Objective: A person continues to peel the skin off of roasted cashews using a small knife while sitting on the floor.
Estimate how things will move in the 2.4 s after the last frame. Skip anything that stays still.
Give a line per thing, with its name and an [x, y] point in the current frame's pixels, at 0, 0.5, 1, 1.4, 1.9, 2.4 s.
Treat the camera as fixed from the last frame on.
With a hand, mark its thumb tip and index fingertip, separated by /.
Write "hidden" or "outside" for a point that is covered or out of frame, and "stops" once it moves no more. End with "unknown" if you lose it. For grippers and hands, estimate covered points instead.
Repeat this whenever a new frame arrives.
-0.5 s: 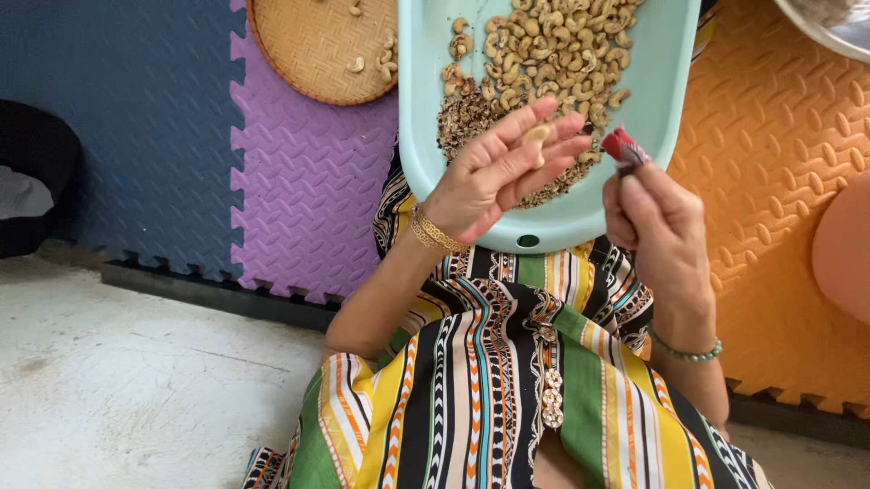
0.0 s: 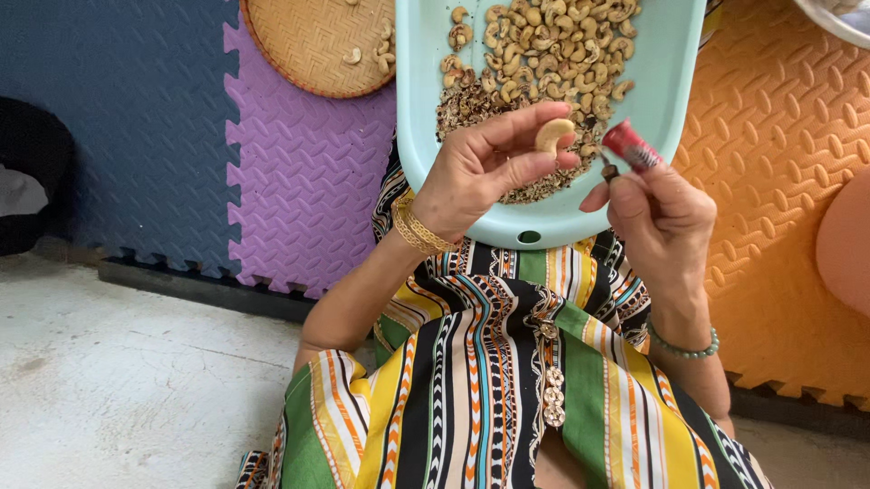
small knife: [609, 171] [615, 148] [615, 147] [574, 159] stops
pale cashew: hidden hidden hidden [517, 119] [550, 144] [551, 141]
left hand: [550, 164]/[564, 110] [402, 18]/[388, 4] outside [530, 159]/[527, 87] [557, 179]/[562, 114] [562, 176]/[563, 115]
right hand: [619, 180]/[605, 151] [620, 153]/[612, 122] [623, 149]/[602, 154] [574, 171]/[561, 195] [585, 173]/[572, 186] [586, 170]/[572, 176]

